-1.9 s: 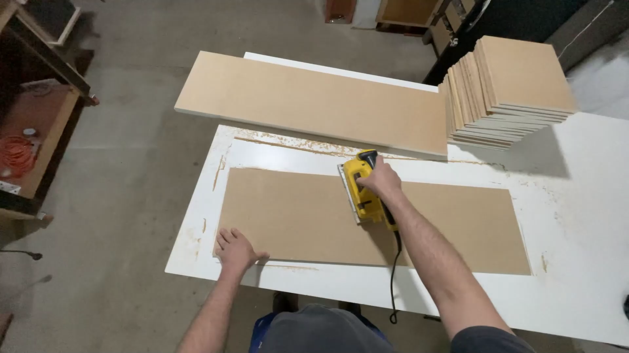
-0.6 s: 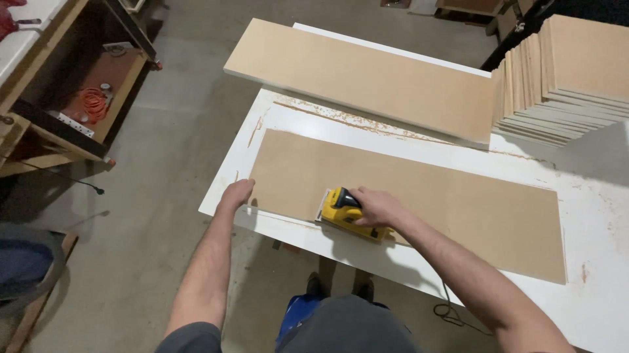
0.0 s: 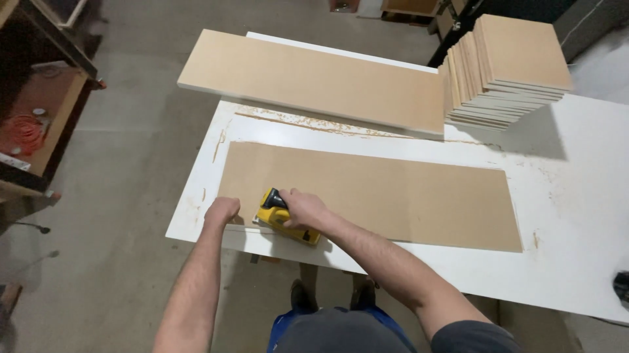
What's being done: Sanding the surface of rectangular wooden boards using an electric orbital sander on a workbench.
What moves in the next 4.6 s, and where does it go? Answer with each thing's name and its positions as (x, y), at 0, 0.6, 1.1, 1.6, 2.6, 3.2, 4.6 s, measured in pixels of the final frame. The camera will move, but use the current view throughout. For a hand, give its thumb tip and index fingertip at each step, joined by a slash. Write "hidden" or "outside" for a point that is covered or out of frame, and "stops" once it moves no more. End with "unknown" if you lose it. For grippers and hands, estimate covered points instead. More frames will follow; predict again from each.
yellow electric sander: (286, 218) (415, 220) (401, 196) (344, 164) (504, 179) (522, 216) (256, 208)
left hand: (235, 202)/(231, 209) (275, 206)/(226, 196) (335, 222)/(296, 193) (326, 231)/(301, 195) (335, 225)/(295, 197) (337, 223)/(297, 196) (201, 207)/(208, 207)
right hand: (285, 229)/(281, 198) (417, 228)/(422, 199) (398, 200)/(402, 175) (341, 161)/(348, 142) (502, 168)/(530, 158) (522, 219)/(539, 201) (261, 219)/(254, 193)

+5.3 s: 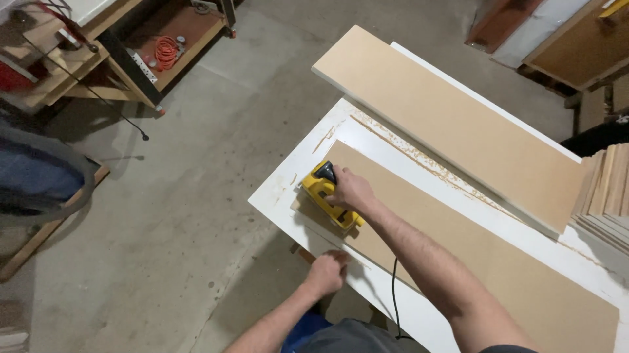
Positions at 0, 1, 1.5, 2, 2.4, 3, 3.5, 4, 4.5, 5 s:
yellow electric sander: (327, 196) (349, 157) (396, 182) (376, 194) (355, 222) (489, 314) outside outside outside outside
long rectangular MDF board: (447, 262) (447, 262) (447, 262) (447, 262) (447, 262) (447, 262) (447, 262) (447, 262) (478, 275) (468, 266)
left hand: (347, 268)/(349, 258) (362, 271)/(360, 248) (357, 271)/(358, 249) (358, 274)/(358, 249) (340, 208)/(329, 196) (493, 279)/(484, 271) outside/(512, 348) (386, 280)/(378, 281) (290, 208)/(279, 199) (294, 197)/(286, 202)
right hand: (327, 198)/(331, 173) (342, 150)/(353, 137) (394, 174)/(410, 160) (371, 190)/(388, 174) (349, 229)/(360, 203) (484, 328)/(504, 336) outside outside outside outside

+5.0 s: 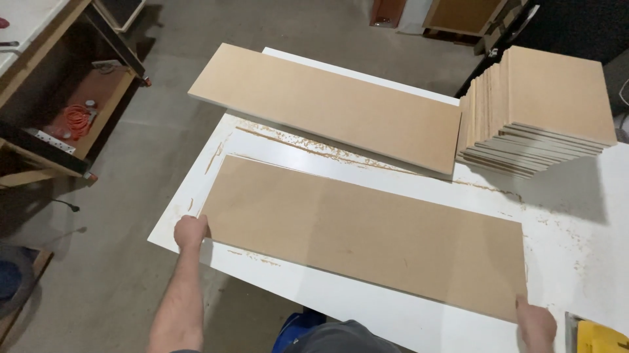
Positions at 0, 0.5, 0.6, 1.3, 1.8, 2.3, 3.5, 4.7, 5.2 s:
long rectangular MDF board: (364, 232) (365, 236) (362, 236) (350, 280) outside outside (402, 188) (364, 255) (364, 258)
left hand: (201, 220)/(199, 227) (200, 207)/(191, 219) (199, 203)/(192, 216) (170, 219)/(161, 244) (141, 304)/(132, 332) (145, 298)/(139, 326) (219, 129)/(214, 130) (214, 139)/(205, 151) (241, 162)/(228, 168)
right hand: (523, 294)/(524, 320) (539, 293)/(532, 317) (536, 294)/(530, 322) (550, 345)/outside outside outside (614, 231)/(574, 255) (536, 286)/(547, 296) (513, 273)/(524, 287)

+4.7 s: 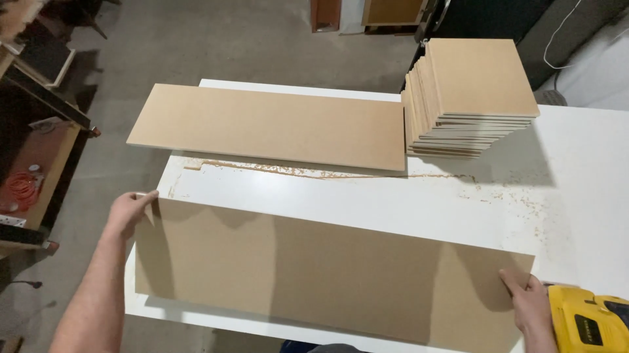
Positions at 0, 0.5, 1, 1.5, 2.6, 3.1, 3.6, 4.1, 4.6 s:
yellow electric sander: (588, 320) (588, 320) (588, 320) (589, 329) (508, 299) (478, 274) (480, 253) (447, 287) (481, 276)
long rectangular MDF board: (332, 277) (338, 276) (327, 267) (311, 262) stops
left hand: (157, 192)/(150, 205) (196, 205)/(183, 214) (209, 212)/(188, 207) (356, 291)/(346, 266) (393, 287)/(370, 261) (401, 296)/(378, 263) stops
right hand: (501, 269)/(514, 275) (481, 257)/(495, 268) (465, 261)/(472, 259) outside (529, 315)/(554, 299) (481, 279)/(499, 261) (480, 253)/(505, 237) (450, 304)/(461, 277) (483, 280)/(502, 261)

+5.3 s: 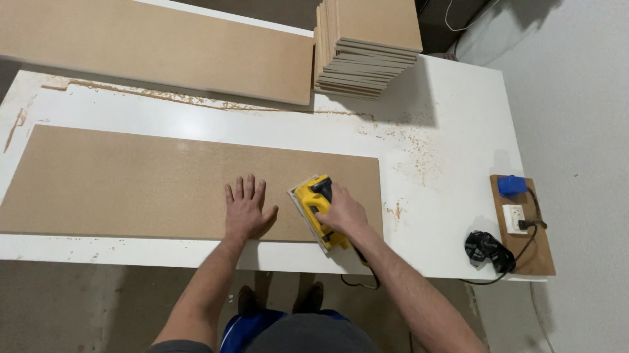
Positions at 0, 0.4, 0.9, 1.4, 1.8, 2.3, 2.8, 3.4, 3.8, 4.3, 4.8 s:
yellow electric sander: (320, 212) (363, 220) (305, 220) (364, 218) (382, 178) (380, 196) (374, 198) (299, 208) (304, 216) (311, 222) (314, 221)
left hand: (278, 206)/(264, 181) (278, 205)/(263, 182) (264, 195)/(263, 180) (271, 205)/(262, 182) (275, 206)/(266, 183) (273, 205)/(266, 182) (269, 202)/(263, 181) (253, 188)/(235, 176) (157, 204)/(109, 182) (170, 209)/(117, 181) (173, 207)/(124, 173)
right hand: (313, 216)/(328, 190) (361, 226)/(375, 204) (301, 233)/(311, 205) (361, 225)/(376, 207) (374, 169)/(401, 156) (374, 189)/(399, 176) (367, 197)/(388, 183) (291, 212)/(307, 188) (297, 224)/(314, 198) (314, 234)/(321, 204) (320, 238)/(320, 207)

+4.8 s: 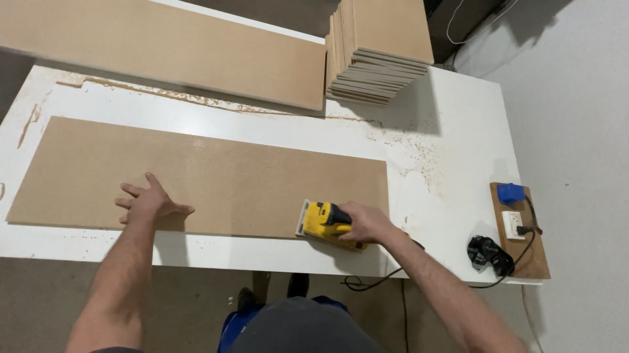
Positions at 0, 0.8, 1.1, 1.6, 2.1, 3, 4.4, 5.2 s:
yellow electric sander: (331, 225) (369, 172) (324, 165) (286, 163) (359, 173) (264, 162) (351, 161) (277, 154)
right hand: (338, 241)/(336, 211) (369, 178)/(376, 155) (325, 174)/(328, 150) (284, 167)/(288, 143) (355, 176)/(365, 155) (258, 167)/(265, 145) (341, 161)/(359, 139) (269, 156)/(279, 132)

